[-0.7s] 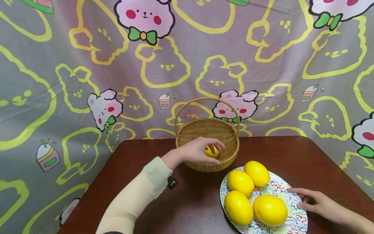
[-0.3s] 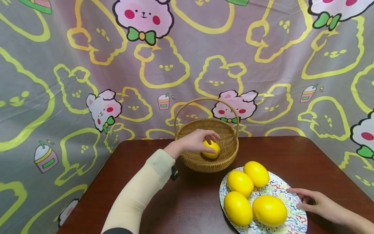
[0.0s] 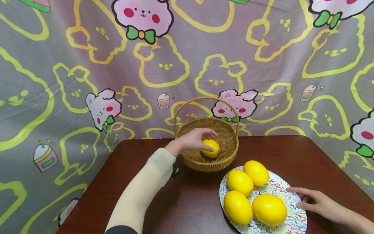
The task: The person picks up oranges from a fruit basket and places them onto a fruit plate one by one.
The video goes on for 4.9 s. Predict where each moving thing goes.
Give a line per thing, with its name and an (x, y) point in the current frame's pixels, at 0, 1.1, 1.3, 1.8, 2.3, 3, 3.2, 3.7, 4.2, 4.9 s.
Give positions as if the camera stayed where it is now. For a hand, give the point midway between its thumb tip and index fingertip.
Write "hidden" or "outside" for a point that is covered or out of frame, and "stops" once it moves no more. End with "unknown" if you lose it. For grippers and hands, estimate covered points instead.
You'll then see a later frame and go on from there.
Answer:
left hand: (216, 144) (212, 146) (212, 146) (211, 148) (210, 151) (211, 156) (210, 155) (211, 152) (212, 149) (213, 147)

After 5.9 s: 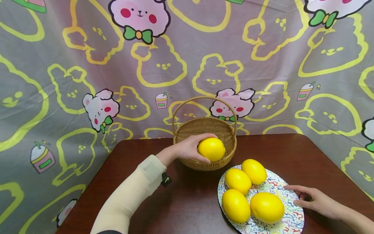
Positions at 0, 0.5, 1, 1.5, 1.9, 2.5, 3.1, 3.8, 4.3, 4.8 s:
yellow oval citrus fruit: (211, 150) (218, 156) (230, 167) (244, 174) (256, 173) (270, 173) (279, 182) (276, 189) (275, 188) (276, 183)
left hand: (214, 150) (221, 157) (233, 169) (247, 175) (259, 174) (272, 174) (281, 183) (277, 190) (276, 187) (271, 180)

